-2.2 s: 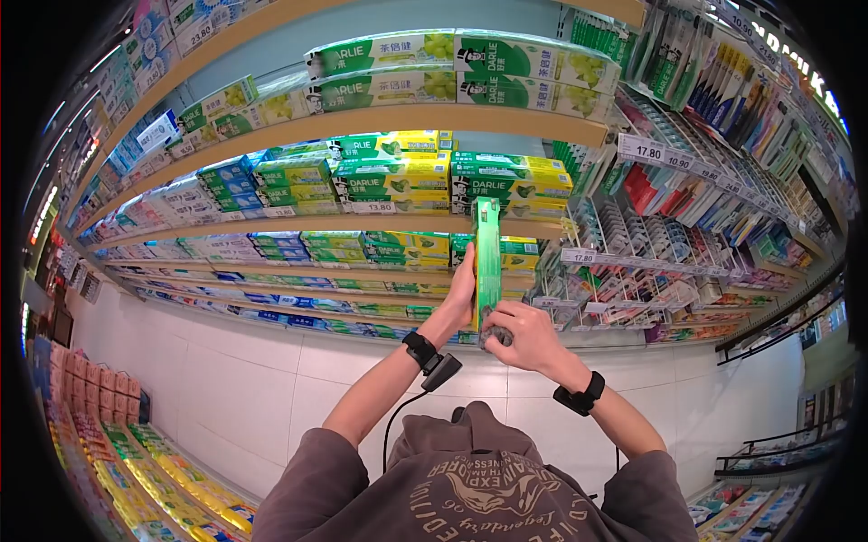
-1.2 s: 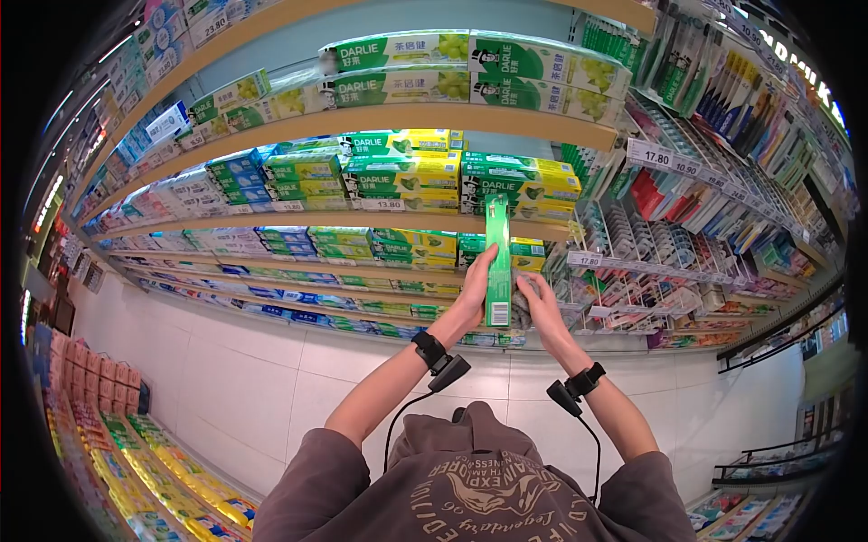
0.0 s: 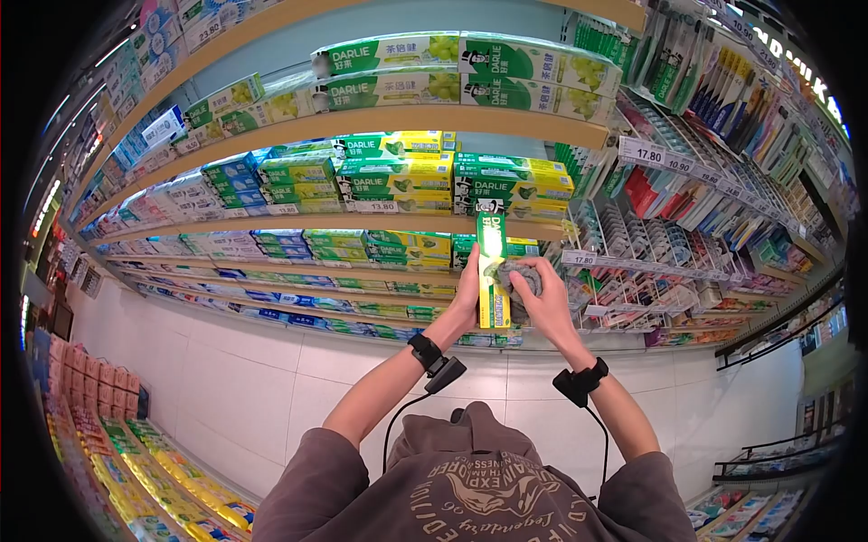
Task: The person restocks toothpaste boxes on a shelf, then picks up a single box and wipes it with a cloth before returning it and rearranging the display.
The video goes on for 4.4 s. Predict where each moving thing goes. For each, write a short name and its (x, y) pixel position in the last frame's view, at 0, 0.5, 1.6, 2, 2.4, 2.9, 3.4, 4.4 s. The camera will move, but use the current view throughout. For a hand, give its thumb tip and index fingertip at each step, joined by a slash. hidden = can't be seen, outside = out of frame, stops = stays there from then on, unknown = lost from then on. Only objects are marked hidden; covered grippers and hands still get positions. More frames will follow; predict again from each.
gray cloth: (519, 280) (500, 204) (493, 327) (521, 280) (517, 282) (516, 272) (513, 263) (481, 269)
right hand: (514, 275)/(521, 263) (502, 206)/(502, 195) (486, 330)/(487, 316) (523, 268)/(528, 257) (516, 266)/(517, 260) (514, 262)/(514, 254) (512, 258)/(516, 245) (482, 276)/(484, 265)

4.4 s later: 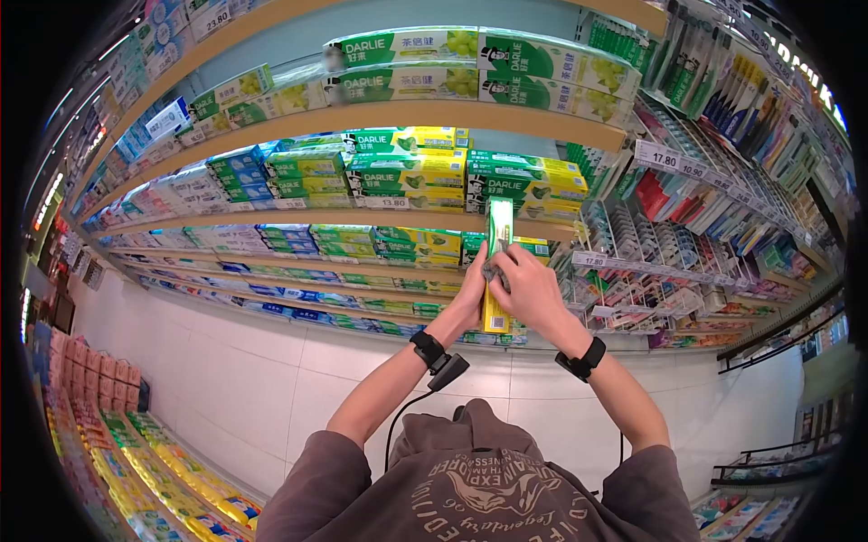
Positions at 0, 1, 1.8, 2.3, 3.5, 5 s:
green and yellow Darlie toothpaste box: (499, 257) (506, 258) (513, 246) (507, 249) (511, 247) (511, 288)
gray cloth: (495, 270) (537, 273) (540, 273) (536, 234) (542, 279) (544, 311)
left hand: (484, 243)/(512, 255) (493, 236)/(509, 239) (515, 271)/(509, 243) (513, 270)/(505, 244) (516, 268)/(507, 239) (487, 290)/(506, 270)
right hand: (496, 277)/(499, 266) (531, 269)/(542, 254) (535, 268)/(539, 245) (536, 237)/(540, 220) (523, 282)/(537, 256) (529, 277)/(524, 283)

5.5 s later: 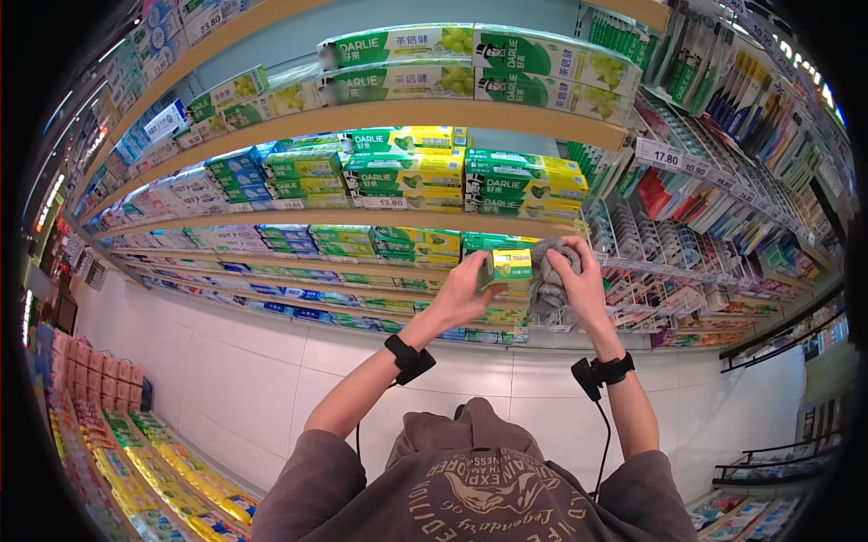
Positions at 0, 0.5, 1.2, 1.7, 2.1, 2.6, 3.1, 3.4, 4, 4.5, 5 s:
green and yellow Darlie toothpaste box: (509, 267) (486, 270) (509, 293) (507, 297) (495, 280) (481, 264) (481, 255) stops
gray cloth: (552, 271) (506, 250) (554, 294) (544, 344) (529, 329) (516, 306) (527, 316) (531, 321) (524, 327) (532, 340) (535, 348)
left hand: (500, 288)/(494, 257) (505, 283)/(495, 254) (488, 298)/(496, 274) (491, 304)/(505, 289) (482, 317)/(502, 291) (476, 304)/(486, 273) (473, 288)/(482, 266) (474, 280)/(483, 261) (473, 281)/(468, 255) (481, 269)/(466, 260) (480, 267)/(464, 259)
right hand: (549, 253)/(554, 247) (499, 260)/(504, 248) (548, 265)/(551, 272) (518, 303)/(508, 321) (504, 297)/(496, 301) (489, 273)/(481, 279) (507, 284)/(509, 292) (510, 292)/(512, 298) (505, 297)/(505, 301) (514, 309)/(514, 314) (519, 316)/(520, 321)

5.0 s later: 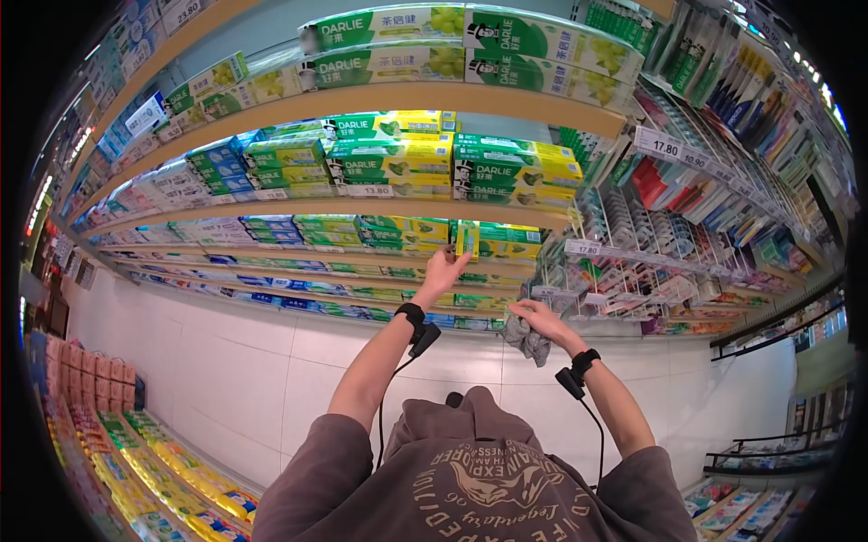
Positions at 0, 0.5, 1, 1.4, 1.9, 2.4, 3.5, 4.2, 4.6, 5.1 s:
gray cloth: (526, 339) (535, 292) (539, 264) (535, 271) (528, 277) (530, 267) (528, 265) (538, 266) (575, 218) (566, 209)
left hand: (470, 256)/(453, 247) (443, 261)/(433, 243) (423, 236)/(421, 216) (417, 229)/(416, 210) (416, 228)/(418, 204) (412, 225)/(417, 203) (413, 227)/(418, 205) (413, 226)/(418, 204) (442, 199)/(443, 175) (478, 180)/(481, 153)
right hand: (510, 307)/(511, 311) (522, 280)/(530, 264) (533, 246)/(550, 212) (532, 250)/(549, 213) (529, 247)/(551, 213) (528, 245)/(552, 214) (525, 248)/(554, 216) (528, 251)/(552, 216) (568, 205)/(585, 186) (561, 188)/(575, 161)

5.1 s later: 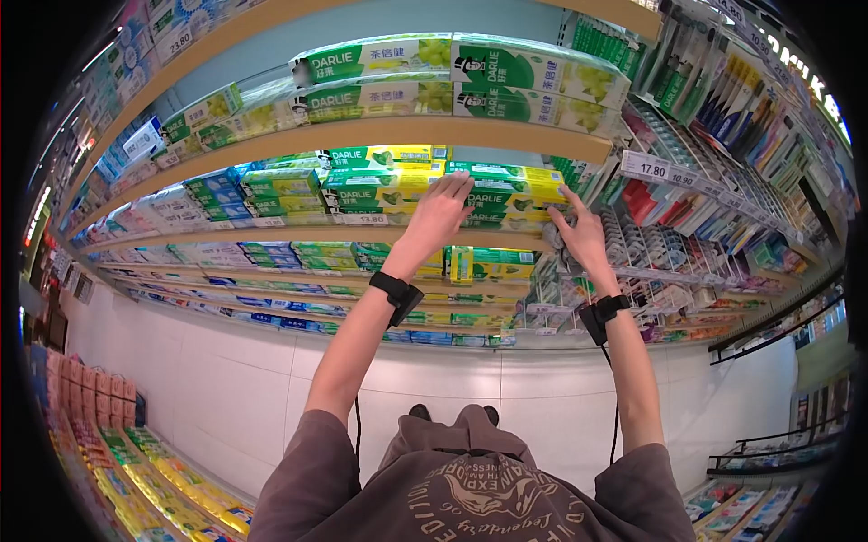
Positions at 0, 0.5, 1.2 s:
green and yellow Darlie toothpaste box: (510, 182) (510, 182) (518, 208)
right hand: (551, 212)/(564, 184) (551, 214)/(567, 187) (552, 228)/(567, 206)

